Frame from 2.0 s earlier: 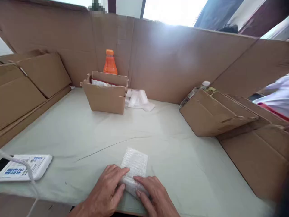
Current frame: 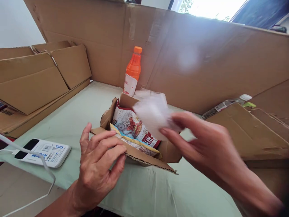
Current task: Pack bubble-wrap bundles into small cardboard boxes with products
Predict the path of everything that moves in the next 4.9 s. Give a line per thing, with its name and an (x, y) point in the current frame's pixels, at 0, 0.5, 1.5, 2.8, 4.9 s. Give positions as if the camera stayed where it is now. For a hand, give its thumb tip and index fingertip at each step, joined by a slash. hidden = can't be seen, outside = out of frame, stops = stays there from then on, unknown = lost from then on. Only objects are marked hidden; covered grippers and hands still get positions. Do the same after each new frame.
small cardboard box with white and yellow snack packets: (138, 137) (131, 134) (149, 133) (88, 75) (92, 81)
small cardboard box with red snack packets: (242, 133) (242, 133) (242, 133) hidden (174, 157)
bubble-wrap bundle: (153, 115) (127, 123) (137, 135) hidden hidden
left hand: (121, 152)/(128, 154) (119, 151)/(126, 147) (119, 160)/(114, 142) (107, 127)/(104, 122) (142, 169)/(136, 151)
right hand: (150, 126)/(156, 125) (135, 128)/(134, 131) (159, 152)/(159, 145) (91, 96)/(101, 87) unknown

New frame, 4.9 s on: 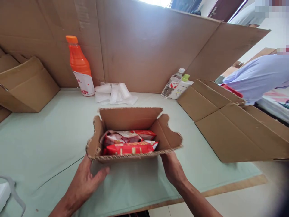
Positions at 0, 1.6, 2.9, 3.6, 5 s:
small cardboard box with red snack packets: (133, 137) (95, 104) stops
bubble-wrap bundle: hidden (149, 119) (122, 174) (114, 158) (121, 159)
left hand: (106, 161)/(102, 146) (88, 126)/(79, 119) (113, 144)/(111, 146) (103, 177)/(106, 155) (109, 170)/(110, 157)

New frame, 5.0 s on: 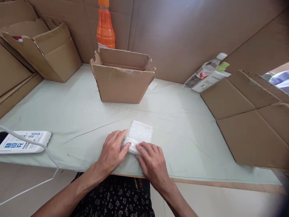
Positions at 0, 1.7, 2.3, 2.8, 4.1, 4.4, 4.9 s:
small cardboard box with red snack packets: (123, 77) (113, 108) (110, 101) (120, 99) outside (43, 84) (43, 84)
small cardboard box with white product carton: (255, 136) (255, 136) (255, 136) (255, 136) (255, 136) (255, 136) (232, 131)
bubble-wrap bundle: (139, 136) (129, 87) (111, 96) (120, 92) outside hidden hidden
left hand: (126, 143)/(128, 133) (84, 129)/(96, 129) (70, 128)/(43, 108) (101, 116)/(95, 105) (28, 106)/outside (104, 120)/(100, 108) (124, 128)/(125, 124)
right hand: (141, 153)/(137, 146) (128, 84)/(137, 89) (127, 93)/(120, 87) (136, 115)/(140, 111) (49, 114)/(46, 104) (94, 129)/(90, 125) unknown

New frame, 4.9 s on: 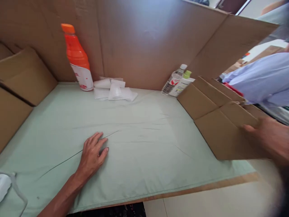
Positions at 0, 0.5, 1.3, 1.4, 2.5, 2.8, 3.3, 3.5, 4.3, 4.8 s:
small cardboard box with white product carton: (195, 143) (131, 165) (93, 135) (84, 133) (67, 118) (70, 118) (76, 110) (83, 99) (89, 98) (89, 98)
bubble-wrap sheet: hidden hidden hidden hidden (142, 113) (104, 150) (104, 150) (104, 150) (115, 163) (119, 142)
left hand: (105, 146)/(106, 140) (95, 154)/(93, 137) (76, 158)/(72, 152) (72, 155)/(67, 148) (64, 141)/(57, 137) (63, 141)/(57, 137) (64, 134)/(59, 127) (72, 125)/(66, 115) (94, 156)/(97, 147) (102, 159)/(95, 140)

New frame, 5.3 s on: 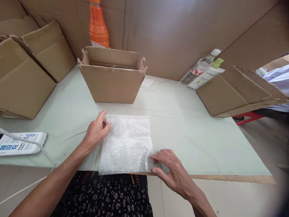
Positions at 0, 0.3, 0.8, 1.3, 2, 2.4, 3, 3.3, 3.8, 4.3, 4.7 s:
bubble-wrap sheet: (126, 143) (126, 142) (125, 141) (131, 133) (149, 121) (126, 124) (128, 129) (124, 130) (123, 133) (121, 140) (126, 132)
left hand: (110, 124)/(107, 111) (107, 128)/(103, 115) (89, 155)/(110, 147) (108, 138)/(106, 143) (110, 131)/(106, 117) (113, 148)/(118, 132) (120, 138)/(122, 140) (119, 141)/(121, 130) (116, 136)/(117, 129) (115, 139)/(110, 122) (116, 128)/(114, 111)
right hand: (152, 163)/(149, 156) (155, 160)/(145, 151) (150, 149)/(142, 149) (149, 139)/(150, 131) (165, 121)/(170, 116) (126, 142)/(120, 139) (138, 144)/(135, 137) (133, 142)/(127, 139) (130, 142)/(126, 136) (127, 146)/(127, 134) (133, 135)/(129, 131)

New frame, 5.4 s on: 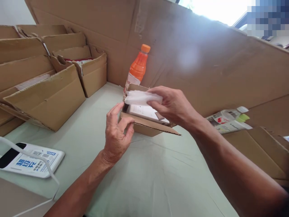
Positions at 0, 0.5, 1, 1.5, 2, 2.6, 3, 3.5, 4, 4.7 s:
small cardboard box with white product carton: (147, 118) (143, 117) (144, 118) (144, 120) (144, 118) (147, 114) (166, 123) (126, 116) (114, 95) (105, 77)
bubble-wrap sheet: (142, 98) (127, 100) (127, 98) (126, 101) (126, 104) (128, 101) (144, 106) (104, 110) hidden hidden
left hand: (130, 122)/(133, 122) (127, 120)/(131, 120) (127, 121)/(130, 119) (126, 120)/(129, 118) (123, 119)/(126, 117) (120, 118)/(112, 101) (137, 127)/(135, 109) (114, 145)/(103, 124) (105, 131)/(102, 121) (106, 132)/(104, 124)
right hand: (151, 100)/(146, 97) (129, 94)/(125, 94) (127, 99)/(123, 95) (126, 105)/(125, 104) (129, 103)/(126, 101) (192, 123)/(189, 113) (166, 139)/(169, 127) (142, 125)/(146, 113) (105, 122)/(123, 106) (106, 100)/(110, 94)

